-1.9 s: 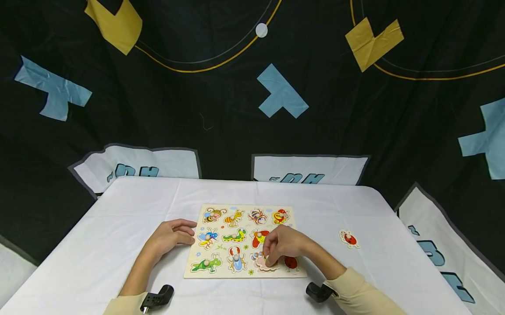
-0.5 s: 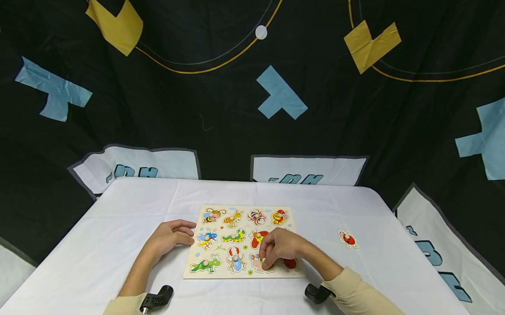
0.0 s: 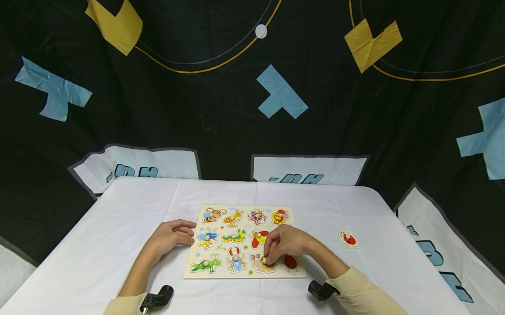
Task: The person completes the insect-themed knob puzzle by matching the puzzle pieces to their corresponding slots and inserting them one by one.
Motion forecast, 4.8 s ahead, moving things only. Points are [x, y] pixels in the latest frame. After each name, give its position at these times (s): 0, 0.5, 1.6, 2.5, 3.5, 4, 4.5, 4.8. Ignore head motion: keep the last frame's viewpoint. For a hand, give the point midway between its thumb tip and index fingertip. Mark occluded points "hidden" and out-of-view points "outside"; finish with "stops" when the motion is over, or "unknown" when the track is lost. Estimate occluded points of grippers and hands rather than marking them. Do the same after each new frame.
right hand: [261, 257] [271, 249] [303, 231] [322, 224] [337, 230] [338, 234] stops

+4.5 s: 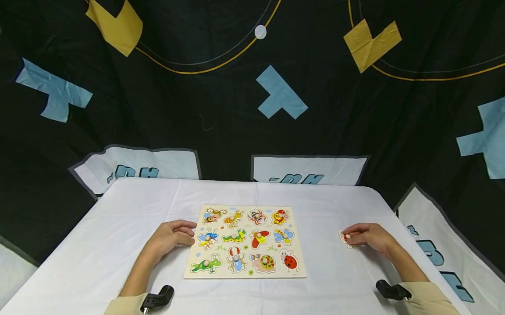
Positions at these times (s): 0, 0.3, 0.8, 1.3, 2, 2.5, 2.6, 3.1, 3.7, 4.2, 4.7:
red ladybug puzzle piece: [349, 239] [348, 238] [349, 239] [348, 239] [347, 239] [338, 240] [336, 240] [326, 242] [313, 246] [304, 251] [297, 256]
right hand: [339, 236] [338, 235] [339, 236] [339, 236] [337, 237] [328, 237] [325, 237] [315, 239] [302, 242] [294, 247] [288, 251]

